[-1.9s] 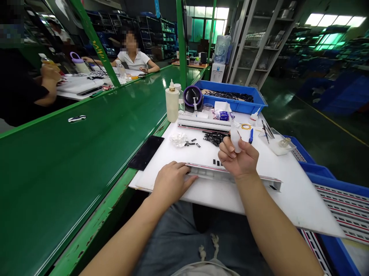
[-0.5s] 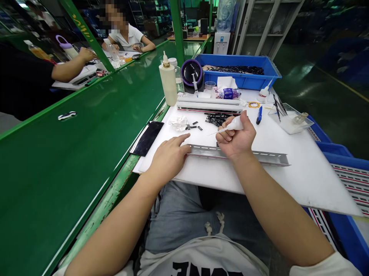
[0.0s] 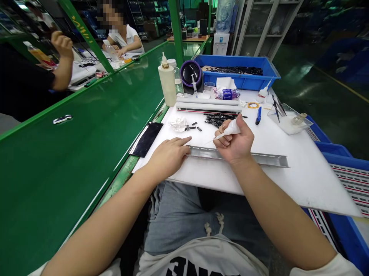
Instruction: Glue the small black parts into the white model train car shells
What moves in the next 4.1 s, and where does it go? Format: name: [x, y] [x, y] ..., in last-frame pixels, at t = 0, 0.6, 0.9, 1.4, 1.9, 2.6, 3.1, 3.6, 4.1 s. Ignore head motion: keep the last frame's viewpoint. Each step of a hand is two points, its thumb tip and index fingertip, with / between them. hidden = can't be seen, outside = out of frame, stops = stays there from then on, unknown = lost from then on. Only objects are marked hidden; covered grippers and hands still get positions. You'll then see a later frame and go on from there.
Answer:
small white glue bottle with needle tip: [233, 128] [232, 133] [235, 135] [222, 153] [218, 153] [216, 153] [216, 153] [217, 153] [318, 106]
left hand: [185, 155]/[188, 156] [189, 160]/[189, 157] [196, 161]/[189, 161] [196, 163]/[188, 161] stops
right hand: [240, 110]/[230, 130] [233, 116]/[222, 133] [230, 121]/[218, 137] [197, 146]/[197, 154] [193, 149]/[195, 155] [193, 148]/[194, 156] [193, 149]/[195, 155] [194, 149]/[196, 156] [326, 95]/[301, 104]

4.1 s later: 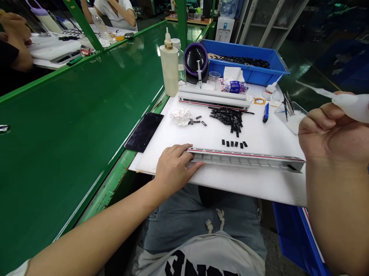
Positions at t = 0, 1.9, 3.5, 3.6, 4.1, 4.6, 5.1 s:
white model train car shell with red stripe: [235, 159] [229, 160] [228, 159] [228, 157] [230, 157] [226, 155] [224, 156]
small white glue bottle with needle tip: [353, 106] [340, 148] [265, 124] stops
left hand: [202, 162]/[193, 161] [199, 163]/[191, 162] [199, 160]/[191, 160] [199, 159]/[191, 159] [198, 158]/[191, 159] [196, 163]/[192, 157] [189, 158]/[189, 160]
right hand: outside/[340, 103] [347, 141]/[340, 145] outside outside [332, 112]/[338, 109] [266, 166]/[262, 152] [262, 166]/[259, 153]

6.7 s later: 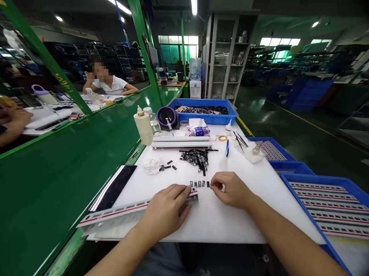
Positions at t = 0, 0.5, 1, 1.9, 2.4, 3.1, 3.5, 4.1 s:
small white glue bottle with needle tip: [229, 156] [229, 156] [229, 156] [228, 157] [225, 175] [223, 177] [221, 178] [219, 178]
small black rectangular part: [212, 186] [197, 194] stops
left hand: [188, 204]/[194, 189] [188, 200]/[187, 192] [191, 201]/[195, 195] [194, 200]/[198, 197] stops
right hand: [213, 189]/[211, 192] [199, 199]/[198, 203] [229, 162]/[231, 157] [227, 155]/[222, 155] [212, 172]/[211, 182] [210, 174]/[212, 185] [208, 175]/[211, 185] [207, 175]/[210, 186]

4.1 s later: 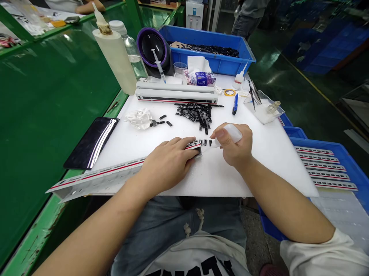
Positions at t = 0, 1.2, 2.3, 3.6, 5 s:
small white glue bottle with needle tip: [229, 135] [232, 133] [229, 110] [219, 117] [219, 117]
right hand: [216, 129]/[216, 144] [217, 128]/[221, 145] [226, 111]/[228, 104] [337, 92]/[320, 104] [346, 70]/[329, 82]

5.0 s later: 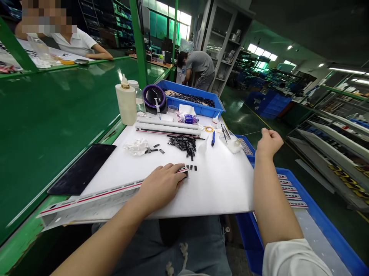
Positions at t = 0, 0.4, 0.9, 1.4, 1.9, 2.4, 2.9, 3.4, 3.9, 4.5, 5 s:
white model train car shell with red stripe: [120, 200] [121, 199] [125, 196] [127, 190] [129, 193] [188, 189] [186, 172] [178, 185] [178, 190] [181, 187] [184, 183]
small black rectangular part: [195, 168] [195, 168] [195, 168] [196, 167] [204, 157] [233, 138] [224, 143] [216, 175] [143, 199] hidden hidden
left hand: [182, 180]/[187, 178] [183, 180]/[187, 179] [186, 179]/[188, 179] [185, 176]/[188, 175] [188, 178]/[189, 173] [227, 220]/[231, 209] [140, 198]/[134, 168] [140, 199]/[140, 196] [140, 206]/[142, 184] [143, 201]/[146, 194] [146, 195]/[148, 192]
right hand: [266, 127]/[262, 132] [247, 136]/[248, 137] [208, 156]/[205, 157] [198, 170]/[197, 168] [210, 157]/[208, 160] [237, 138]/[237, 139] [228, 143]/[227, 144] [218, 178]/[217, 179] [147, 204]/[135, 206] [186, 196]/[181, 183] [205, 152]/[211, 140]

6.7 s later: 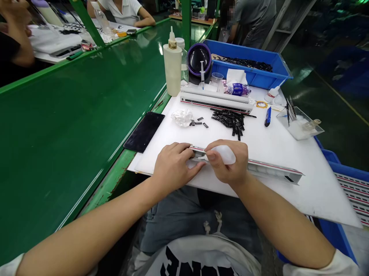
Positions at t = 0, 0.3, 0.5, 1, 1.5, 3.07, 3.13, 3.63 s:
small white glue bottle with needle tip: [223, 155] [218, 154] [217, 154] [217, 153] [219, 153] [286, 142] [285, 143] [279, 140]
right hand: [207, 151]/[205, 158] [203, 150]/[202, 156] [203, 150]/[202, 157] [202, 150]/[201, 156] [204, 150]/[203, 157] [279, 143]/[281, 136] [278, 144]/[279, 137] [307, 146]/[312, 126]

